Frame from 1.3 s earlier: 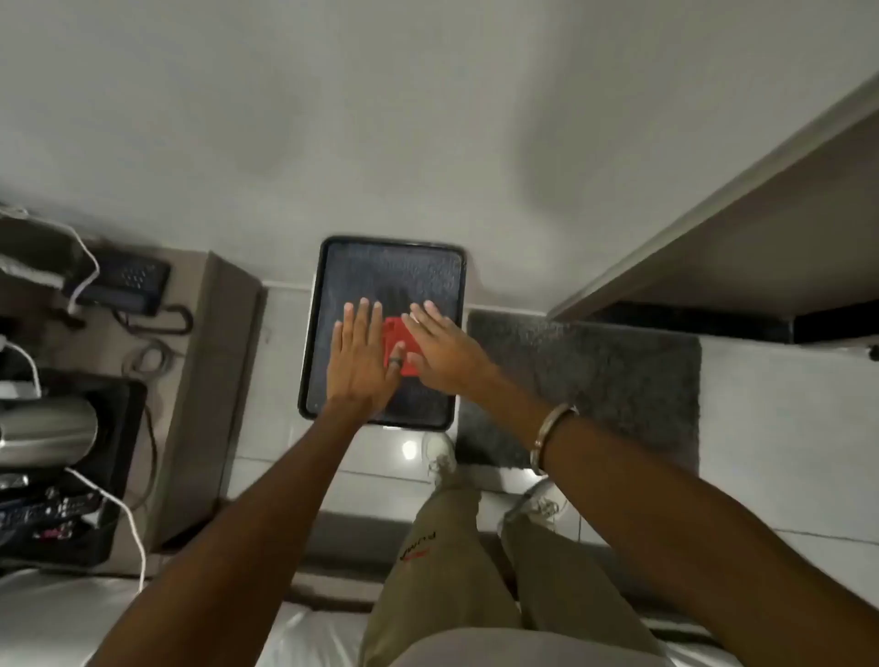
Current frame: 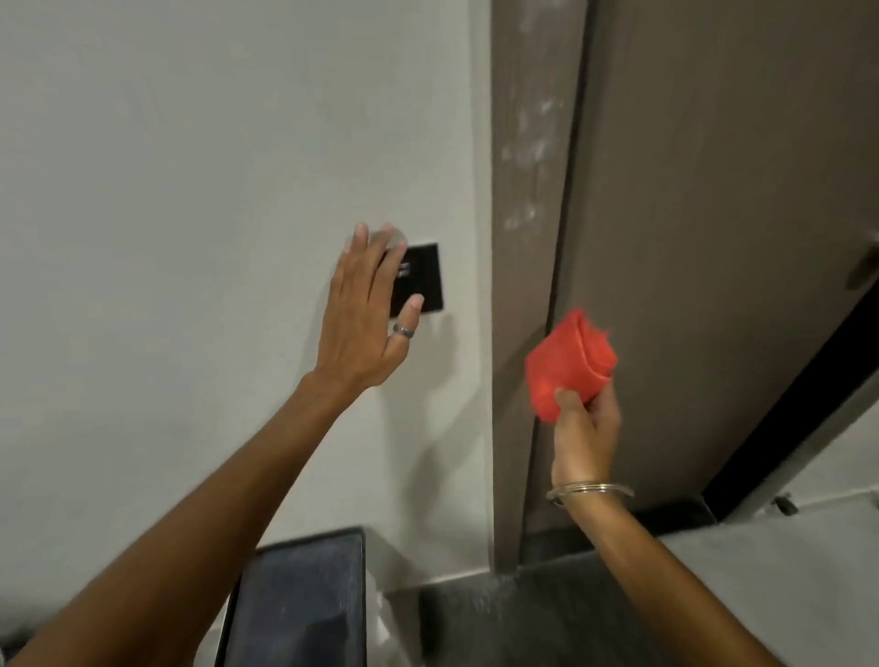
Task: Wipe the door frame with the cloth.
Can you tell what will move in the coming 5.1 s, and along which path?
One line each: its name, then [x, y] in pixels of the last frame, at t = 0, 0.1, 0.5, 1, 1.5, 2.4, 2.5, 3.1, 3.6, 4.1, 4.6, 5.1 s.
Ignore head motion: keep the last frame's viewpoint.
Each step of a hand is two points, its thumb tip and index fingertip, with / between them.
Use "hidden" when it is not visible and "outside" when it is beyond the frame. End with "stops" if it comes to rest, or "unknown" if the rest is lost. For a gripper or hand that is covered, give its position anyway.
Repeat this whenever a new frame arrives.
folded red cloth: [570, 364] [606, 270] [527, 239] [526, 246] [527, 206] [535, 169] [534, 143] outside [539, 69] [540, 84] outside outside
left hand: [415, 283]/[396, 229] [437, 209]/[419, 142] [438, 51]/outside [439, 38]/outside [443, 42]/outside outside outside outside outside outside outside outside
right hand: [559, 383]/[578, 339] [566, 324]/[603, 260] [492, 277]/[515, 224] [488, 275]/[511, 229] [482, 243]/[512, 179] [482, 200]/[515, 124] [483, 185]/[513, 108] [491, 1]/outside [498, 98]/outside [483, 123]/[521, 27] outside unknown

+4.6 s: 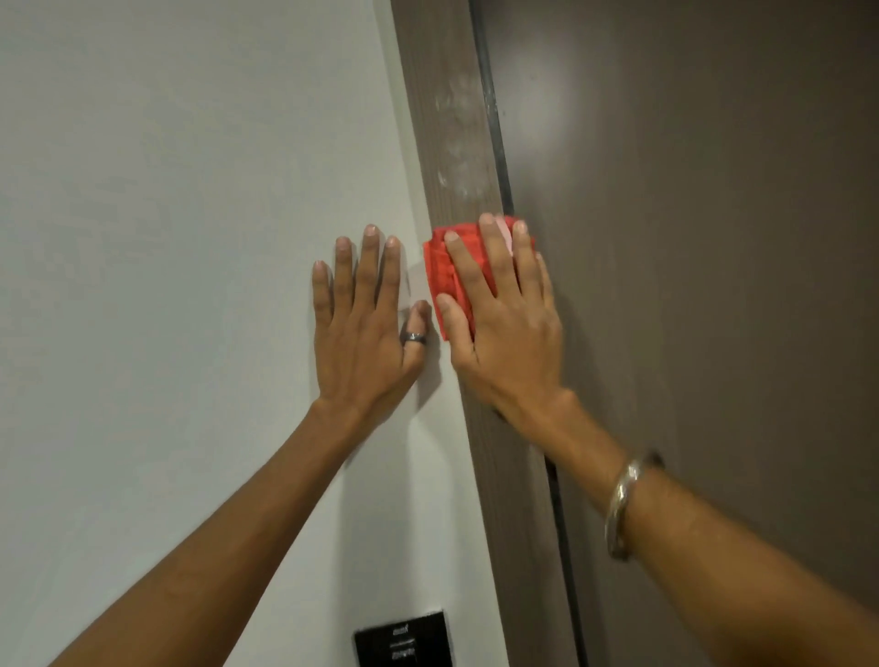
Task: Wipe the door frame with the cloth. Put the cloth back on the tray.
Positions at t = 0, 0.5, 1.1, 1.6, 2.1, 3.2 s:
folded red cloth: [477, 275] [452, 134] [428, 4] [429, 10] [468, 245] outside
left hand: [417, 305]/[379, 242] [397, 227]/[360, 155] [374, 119]/[329, 42] [394, 155]/[351, 82] [407, 330]/[371, 261] outside
right hand: [447, 307]/[471, 244] [419, 151]/[434, 81] [392, 8]/outside [392, 41]/outside [428, 271]/[459, 201] outside

